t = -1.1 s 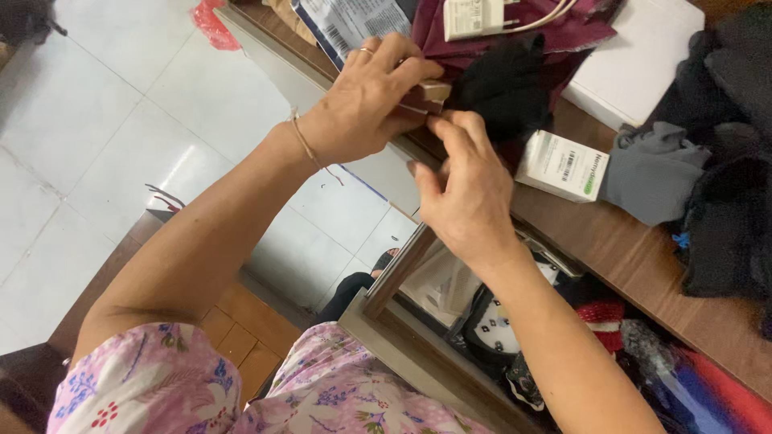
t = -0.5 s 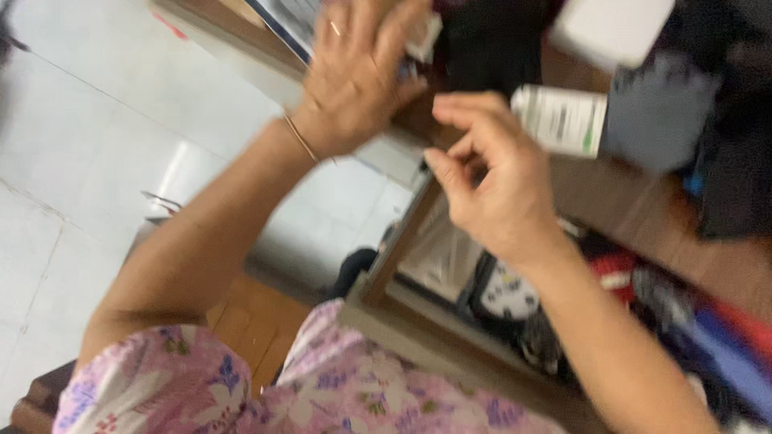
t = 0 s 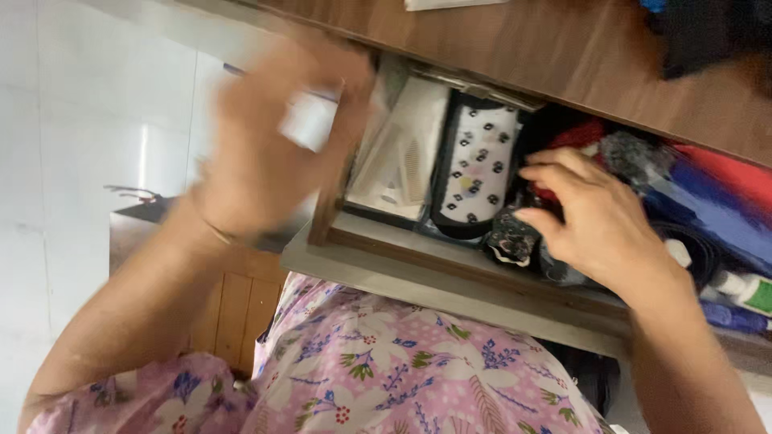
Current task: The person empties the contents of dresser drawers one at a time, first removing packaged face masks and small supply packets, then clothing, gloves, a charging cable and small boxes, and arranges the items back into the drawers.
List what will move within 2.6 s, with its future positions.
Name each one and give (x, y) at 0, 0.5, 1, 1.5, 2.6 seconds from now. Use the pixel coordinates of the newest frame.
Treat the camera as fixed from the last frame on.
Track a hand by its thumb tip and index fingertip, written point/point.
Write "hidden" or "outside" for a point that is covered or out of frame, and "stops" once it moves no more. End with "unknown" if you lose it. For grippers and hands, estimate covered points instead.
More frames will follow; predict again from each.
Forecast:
grey and black striped knit bundle: (560, 263) (560, 263) (564, 247) (618, 135) outside
left hand: (354, 118)/(336, 90) (437, 221)/(436, 178) (535, 275)/(524, 209) (539, 182)/(540, 113) (512, 164)/(502, 119)
right hand: (517, 213)/(523, 172) (600, 239)/(611, 208) (565, 279)/(579, 227) (634, 172)/(677, 97) (533, 184)/(557, 151)

